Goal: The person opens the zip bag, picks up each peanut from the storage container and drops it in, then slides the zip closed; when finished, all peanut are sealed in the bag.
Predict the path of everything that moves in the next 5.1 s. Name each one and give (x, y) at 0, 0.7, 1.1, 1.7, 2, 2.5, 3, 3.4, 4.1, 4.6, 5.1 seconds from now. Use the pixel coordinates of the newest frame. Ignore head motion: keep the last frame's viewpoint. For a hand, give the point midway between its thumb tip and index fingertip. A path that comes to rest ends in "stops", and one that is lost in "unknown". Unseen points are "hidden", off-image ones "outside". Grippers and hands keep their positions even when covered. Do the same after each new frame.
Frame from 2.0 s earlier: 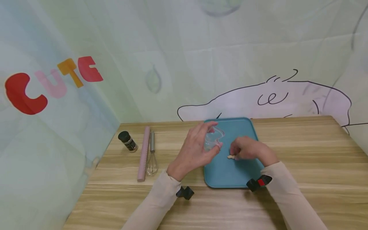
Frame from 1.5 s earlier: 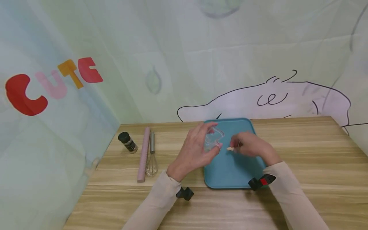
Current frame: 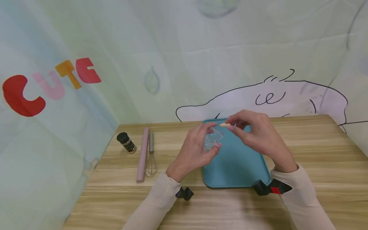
clear plastic zip bag: (212, 139) (212, 139) (212, 139) (207, 136) (207, 135) (207, 135) (197, 131) (193, 129) (198, 132) stops
peanut in shell: hidden hidden hidden (216, 147) (216, 147) (216, 147) (215, 147) (213, 139) (212, 131) (234, 173) (230, 169)
left hand: (211, 135) (210, 135) (210, 135) (205, 131) (205, 131) (204, 130) (196, 125) (191, 123) (196, 127) stops
right hand: (221, 126) (218, 129) (219, 129) (214, 131) (211, 138) (209, 145) (208, 145) (206, 139) (206, 125) (210, 146) (222, 167)

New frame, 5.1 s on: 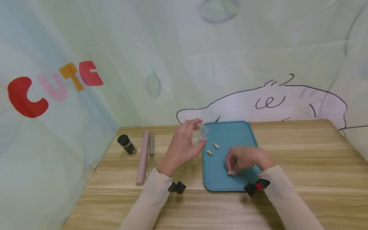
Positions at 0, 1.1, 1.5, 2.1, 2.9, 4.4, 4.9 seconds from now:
peanut in shell: (230, 172) (213, 156) (212, 157) (207, 132) hidden hidden hidden
peanut in shell: (209, 153) (209, 153) (209, 153) (209, 153) (209, 152) (205, 128) hidden
right hand: (223, 170) (208, 141) (207, 156) (203, 130) (202, 147) (203, 129) (210, 126)

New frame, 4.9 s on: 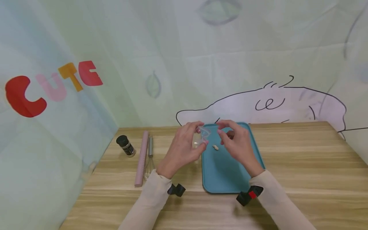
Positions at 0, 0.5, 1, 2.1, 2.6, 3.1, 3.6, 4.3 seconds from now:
clear plastic zip bag: (201, 137) (201, 138) (200, 137) (202, 138) (202, 138) (206, 140) (211, 141) (210, 145)
peanut in shell: (216, 148) (216, 148) (216, 148) (207, 131) hidden hidden hidden hidden
right hand: (210, 127) (209, 143) (208, 147) (202, 131) (199, 140) (208, 131) (216, 127) (209, 133)

